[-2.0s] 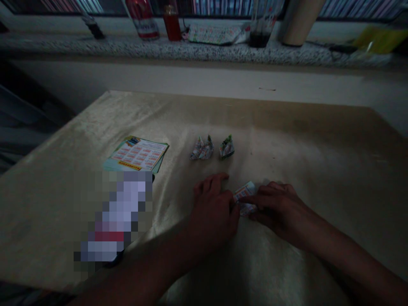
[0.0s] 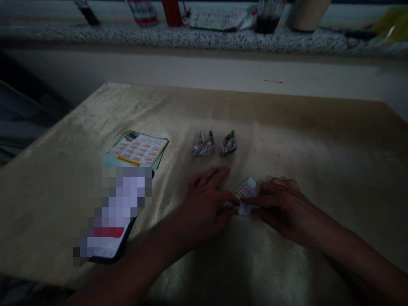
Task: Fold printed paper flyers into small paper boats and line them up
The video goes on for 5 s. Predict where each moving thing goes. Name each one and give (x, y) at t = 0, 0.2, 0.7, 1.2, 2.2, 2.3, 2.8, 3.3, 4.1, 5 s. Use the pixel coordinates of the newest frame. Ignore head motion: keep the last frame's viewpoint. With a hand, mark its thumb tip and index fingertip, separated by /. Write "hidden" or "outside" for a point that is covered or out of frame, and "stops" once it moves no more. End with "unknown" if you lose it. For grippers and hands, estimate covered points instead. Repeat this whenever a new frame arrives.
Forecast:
partly folded printed paper flyer: (245, 196) (245, 196) (245, 197) (249, 199) (239, 201) (237, 199) (248, 209) (240, 208) (239, 203) (238, 202)
left hand: (229, 212)/(239, 204) (223, 212)/(239, 205) (233, 217)/(246, 213) (238, 211)/(244, 207) (246, 203)/(247, 199) (244, 200)/(245, 196) (234, 219)/(243, 200) (237, 222)/(235, 209) (234, 207)/(233, 209) (236, 211)/(228, 207)
right hand: (255, 210)/(238, 202) (258, 212)/(240, 204) (254, 207)/(248, 197) (254, 203)/(249, 186) (256, 209)/(257, 195) (256, 208)/(255, 199) (255, 196)/(253, 195) (249, 223)/(242, 213) (245, 214)/(241, 212) (244, 207)/(243, 204)

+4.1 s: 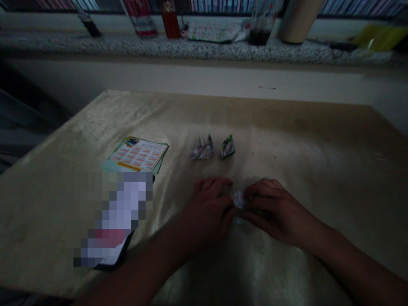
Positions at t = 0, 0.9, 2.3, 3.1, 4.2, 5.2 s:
partly folded printed paper flyer: (239, 205) (238, 204) (241, 207) (246, 199) (242, 203) (245, 218)
left hand: (235, 210)/(233, 212) (237, 213)/(229, 210) (236, 214)/(239, 202) (237, 209)/(241, 191) (246, 205)/(241, 207) (250, 209)/(244, 206)
right hand: (245, 215)/(242, 214) (244, 209)/(244, 206) (248, 210)/(242, 192) (248, 205)/(252, 213) (251, 208)/(240, 208) (254, 207)/(244, 209)

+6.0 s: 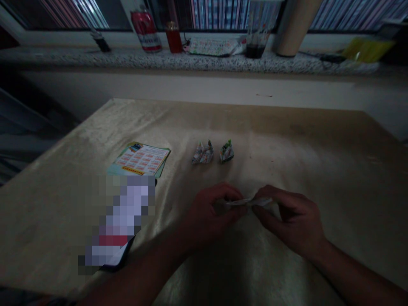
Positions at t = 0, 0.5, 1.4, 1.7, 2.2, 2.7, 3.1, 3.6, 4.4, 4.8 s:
partly folded printed paper flyer: (248, 203) (254, 210) (242, 199) (241, 207) (239, 204) (239, 203) (240, 204) (242, 204) (242, 204) (247, 200)
left hand: (246, 211)/(243, 209) (252, 220)/(246, 221) (232, 200)/(233, 195) (227, 214)/(230, 216) (229, 213)/(227, 214) (231, 207)/(223, 213) (230, 208)/(224, 213) (240, 208)/(226, 209) (227, 217)/(230, 205) (232, 208)/(232, 205)
right hand: (255, 208)/(255, 208) (253, 207)/(258, 218) (263, 203)/(257, 193) (259, 214)/(253, 216) (253, 211)/(251, 213) (248, 206)/(253, 211) (252, 206)/(259, 208) (260, 206)/(266, 208) (246, 206)/(243, 199) (255, 202)/(259, 199)

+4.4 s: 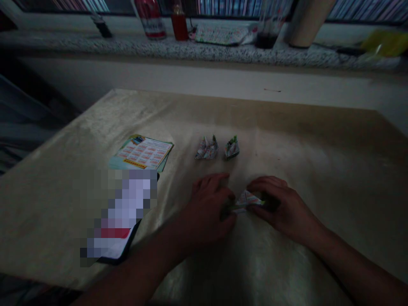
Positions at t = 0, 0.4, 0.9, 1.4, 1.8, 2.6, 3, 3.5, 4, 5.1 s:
partly folded printed paper flyer: (246, 201) (252, 197) (251, 203) (254, 208) (256, 211) (255, 215) (253, 218) (251, 222) (253, 219) (247, 211)
left hand: (230, 214)/(233, 202) (237, 205)/(236, 202) (242, 210)/(242, 206) (240, 209)/(244, 206) (235, 205)/(240, 200) (246, 221)/(243, 225) (238, 220)/(239, 227) (238, 223)/(239, 229) (240, 218)/(240, 223) (251, 216)/(248, 219)
right hand: (250, 204)/(248, 196) (261, 200)/(264, 198) (263, 209)/(264, 210) (265, 210)/(262, 209) (264, 204)/(265, 204) (259, 213)/(263, 214) (259, 215)/(261, 217) (257, 217)/(256, 214) (261, 211)/(258, 205) (258, 213)/(257, 194)

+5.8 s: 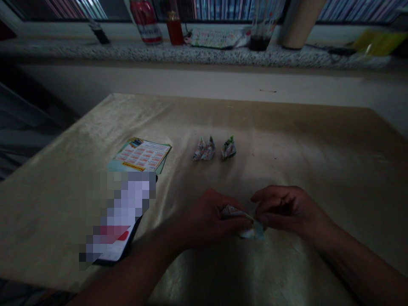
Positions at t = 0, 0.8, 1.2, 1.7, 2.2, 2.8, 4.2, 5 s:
partly folded printed paper flyer: (245, 220) (246, 222) (242, 214) (245, 209) (255, 186) (251, 186) (249, 218) (245, 218)
left hand: (251, 226)/(246, 235) (251, 224)/(248, 232) (251, 217)/(248, 226) (253, 211)/(253, 226) (231, 210)/(228, 195) (231, 193)/(228, 192) (232, 220)/(235, 205) (245, 216)/(248, 222)
right hand: (258, 221)/(251, 205) (254, 221)/(255, 218) (267, 221)/(259, 216) (260, 218)/(257, 218) (279, 196)/(283, 198) (274, 196)/(280, 198) (269, 216)/(274, 217) (256, 211)/(257, 214)

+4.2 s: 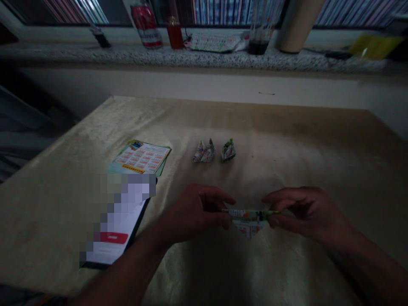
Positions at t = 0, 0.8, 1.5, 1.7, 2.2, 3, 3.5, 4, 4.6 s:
partly folded printed paper flyer: (249, 221) (245, 221) (245, 230) (246, 234) (246, 260) (249, 204) (257, 192) (267, 193) (269, 199)
left hand: (232, 223)/(235, 208) (245, 219)/(248, 225) (249, 222)/(247, 236) (252, 223)/(250, 238) (260, 244)/(240, 252) (250, 202)/(248, 212) (252, 208)/(249, 210) (257, 218)/(254, 215) (251, 215)/(245, 230)
right hand: (269, 218)/(274, 220) (256, 214)/(257, 217) (257, 215)/(255, 216) (254, 219)/(255, 223) (256, 234)/(274, 248) (255, 206)/(261, 229) (256, 202)/(255, 218) (255, 206)/(260, 223) (252, 212)/(260, 233)

